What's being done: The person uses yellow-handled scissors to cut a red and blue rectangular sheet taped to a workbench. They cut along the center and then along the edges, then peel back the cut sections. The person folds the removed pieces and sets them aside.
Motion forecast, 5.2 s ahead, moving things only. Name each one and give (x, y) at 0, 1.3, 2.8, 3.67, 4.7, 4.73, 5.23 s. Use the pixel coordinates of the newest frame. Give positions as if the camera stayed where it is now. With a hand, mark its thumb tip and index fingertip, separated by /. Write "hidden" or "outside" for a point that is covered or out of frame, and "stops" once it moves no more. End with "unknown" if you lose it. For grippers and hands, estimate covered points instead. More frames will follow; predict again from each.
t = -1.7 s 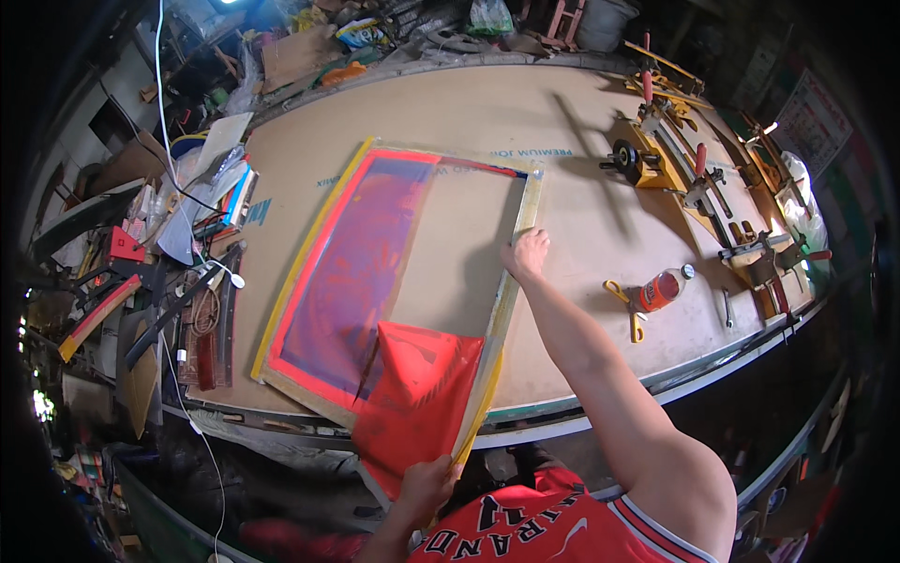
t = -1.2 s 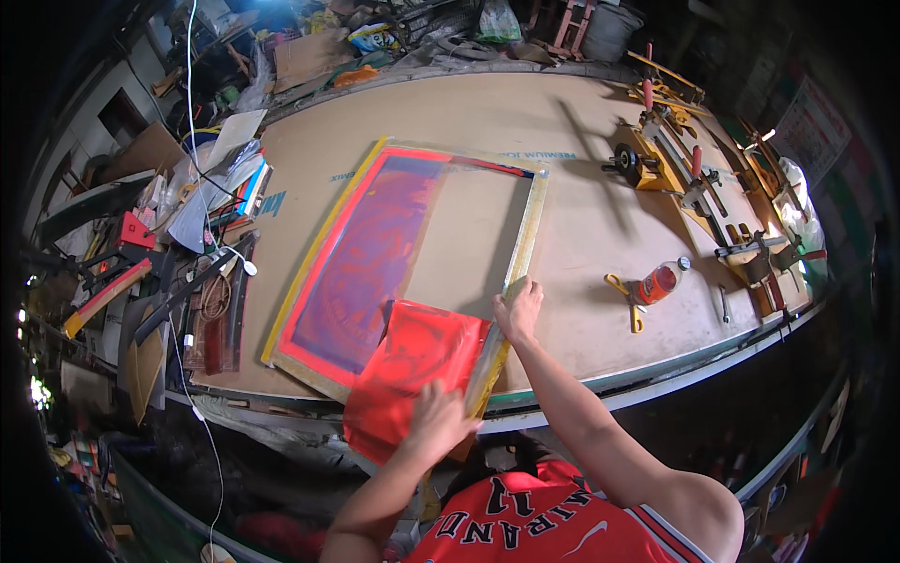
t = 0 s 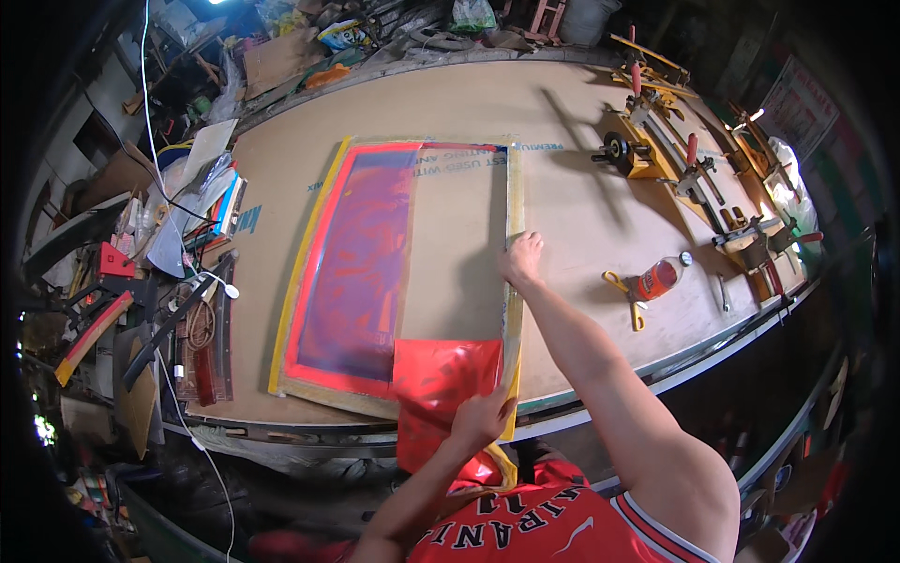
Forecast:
wooden screen-printing frame with red and blue mesh: (405, 265) (403, 239) (402, 228) (398, 231) (413, 235) (414, 233) (414, 224)
red mesh sheet with yellow tape edge: (442, 394) (437, 383) (436, 379) (430, 388) (456, 385) (456, 384) (467, 394)
left hand: (515, 402)/(503, 400) (526, 334)/(512, 327) (523, 341)/(511, 334) (499, 374)/(496, 364) (516, 325)/(520, 321) (516, 325)/(521, 320) (514, 317)/(522, 312)
right hand: (502, 250)/(521, 241) (500, 253)/(520, 245) (497, 257)/(522, 231) (493, 260)/(518, 233) (541, 335)/(543, 310) (542, 333)/(543, 309) (539, 323)/(547, 305)

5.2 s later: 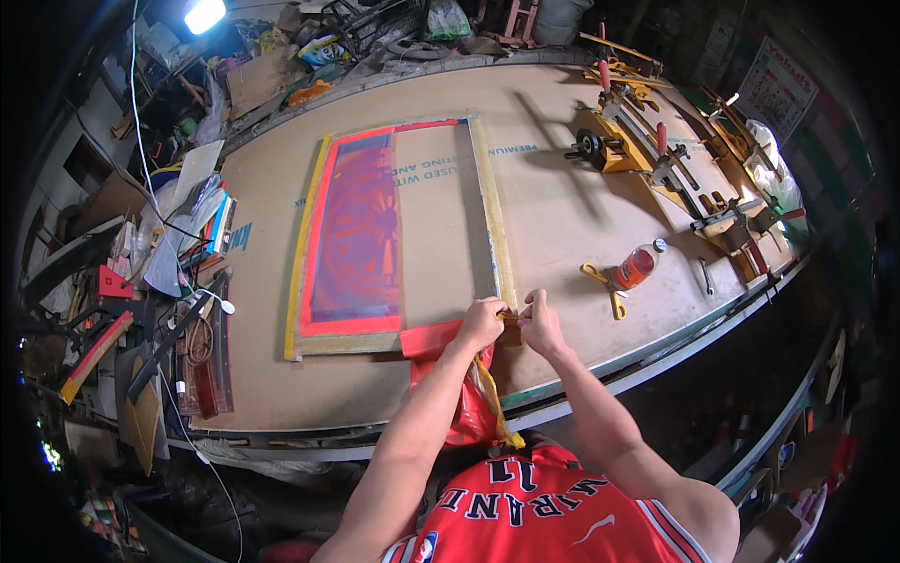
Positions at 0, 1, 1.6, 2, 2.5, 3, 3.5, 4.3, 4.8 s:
red mesh sheet with yellow tape edge: (457, 391) (460, 390) (453, 377) (451, 370) (453, 369) (453, 369) (454, 369) (452, 371) (453, 376)

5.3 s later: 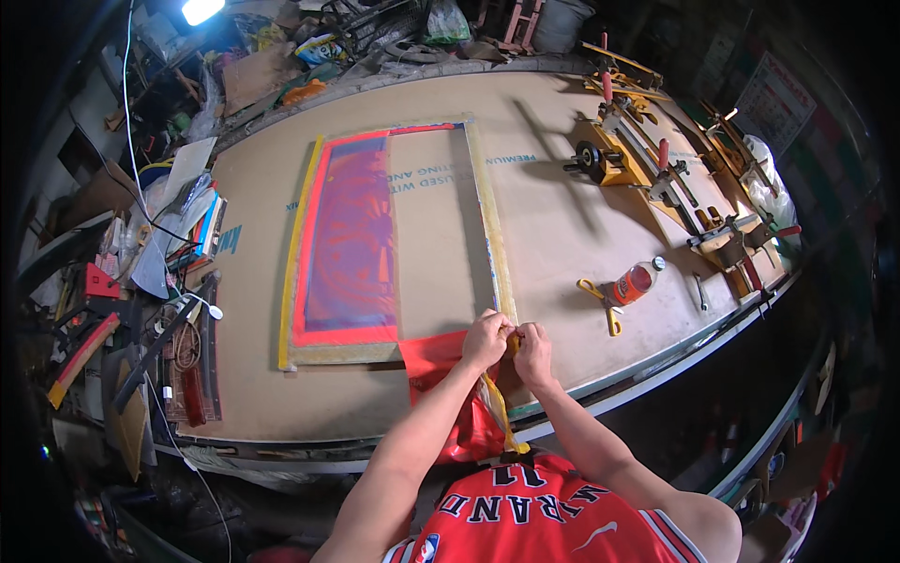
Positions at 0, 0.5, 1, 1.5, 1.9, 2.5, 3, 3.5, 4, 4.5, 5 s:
wooden screen-printing frame with red and blue mesh: (394, 238) (395, 236) (398, 240) (399, 238) (397, 240) (392, 239) (384, 242) (374, 248) (376, 246) (380, 255) (383, 254)
red mesh sheet with yellow tape edge: (444, 386) (446, 388) (451, 409) (451, 408) (454, 408) (453, 407) (451, 405) (422, 402) (422, 402) (423, 417) (431, 417)
left hand: (509, 327)/(508, 326) (502, 329)/(506, 330) (510, 339)/(517, 332) (511, 340)/(513, 339) (507, 339)/(511, 337) (501, 329)/(503, 323) (419, 367)/(419, 368) (372, 328)/(369, 318) (376, 324)/(376, 324) (368, 335)/(371, 330) (432, 364)/(429, 358)
right hand: (521, 337)/(519, 332) (517, 344)/(517, 335) (532, 358)/(533, 348) (524, 348)/(520, 339) (520, 345)/(519, 342) (517, 351)/(520, 340) (443, 393)/(425, 363) (409, 348)/(397, 340) (398, 345)/(393, 347) (410, 387)/(407, 389) (471, 382)/(465, 369)

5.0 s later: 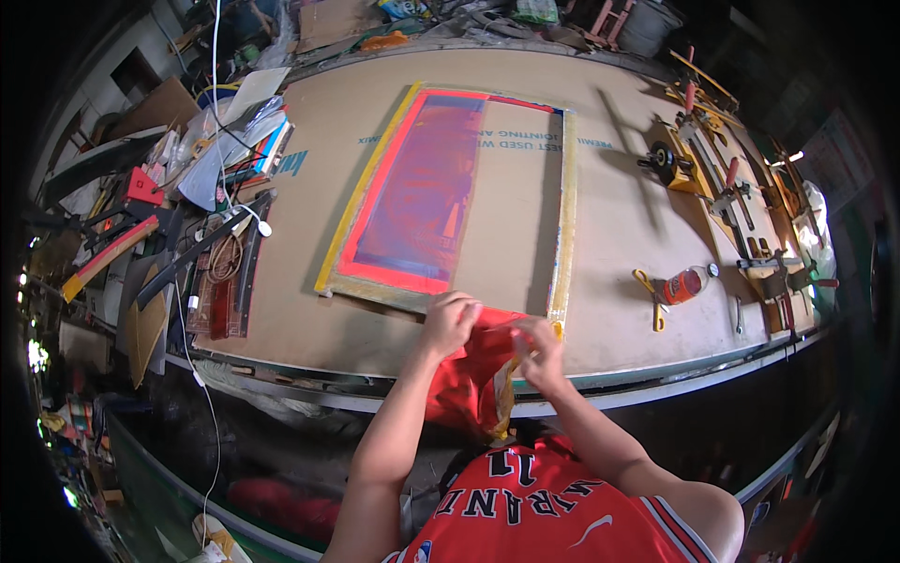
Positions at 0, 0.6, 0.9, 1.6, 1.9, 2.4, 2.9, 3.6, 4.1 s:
red mesh sheet with yellow tape edge: (470, 369) (466, 358) (468, 355) (467, 354) (462, 356) (449, 353) (444, 355) (450, 369) (459, 355)
yellow-handled scissors: (652, 297) (652, 297) (652, 297) (652, 297) (652, 297) (649, 293) (631, 307) (618, 329) (566, 316)
left hand: (483, 315)/(481, 309) (549, 332)/(550, 324) (536, 328)/(536, 320) (551, 336)/(540, 330) (533, 335)/(533, 323) (505, 346)/(504, 334) (495, 357)/(490, 347) (522, 313)/(522, 314) (531, 303)/(537, 304)
right hand: (518, 341)/(516, 327) (541, 262)/(575, 238) (541, 263)/(575, 238) (544, 263)/(576, 238) (606, 279)/(611, 264) (653, 321)/(653, 308) (625, 315)/(643, 300) (622, 334)/(616, 326) (583, 326)/(570, 306)

